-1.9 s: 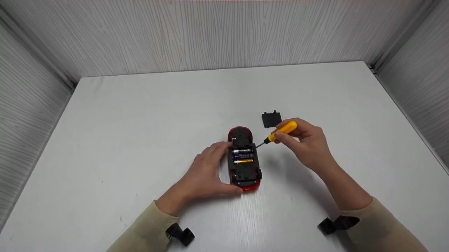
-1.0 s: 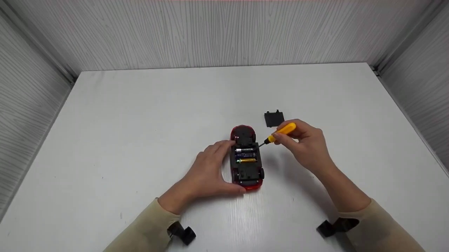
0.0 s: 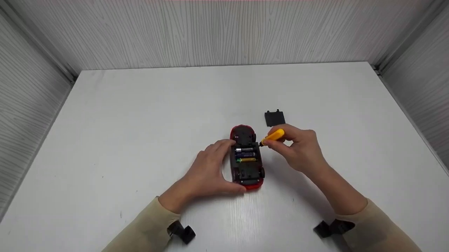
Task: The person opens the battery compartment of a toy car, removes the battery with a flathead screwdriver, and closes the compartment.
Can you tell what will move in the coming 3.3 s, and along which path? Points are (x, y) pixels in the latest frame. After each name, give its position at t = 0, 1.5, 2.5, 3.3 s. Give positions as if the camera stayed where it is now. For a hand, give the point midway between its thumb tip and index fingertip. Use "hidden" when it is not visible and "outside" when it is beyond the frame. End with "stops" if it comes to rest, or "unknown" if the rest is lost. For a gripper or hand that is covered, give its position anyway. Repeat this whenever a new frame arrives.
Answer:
yellow-handled flathead screwdriver: (269, 139) (273, 137) (275, 136) (277, 135)
right hand: (264, 137) (270, 131) (274, 128) (276, 126)

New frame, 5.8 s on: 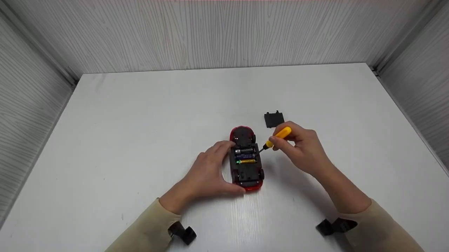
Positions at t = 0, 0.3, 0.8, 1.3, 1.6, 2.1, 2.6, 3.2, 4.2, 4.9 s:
right hand: (269, 135) (269, 135) (270, 135) (271, 132) (272, 132) (273, 136) (274, 135) (279, 133) (281, 130) (281, 128)

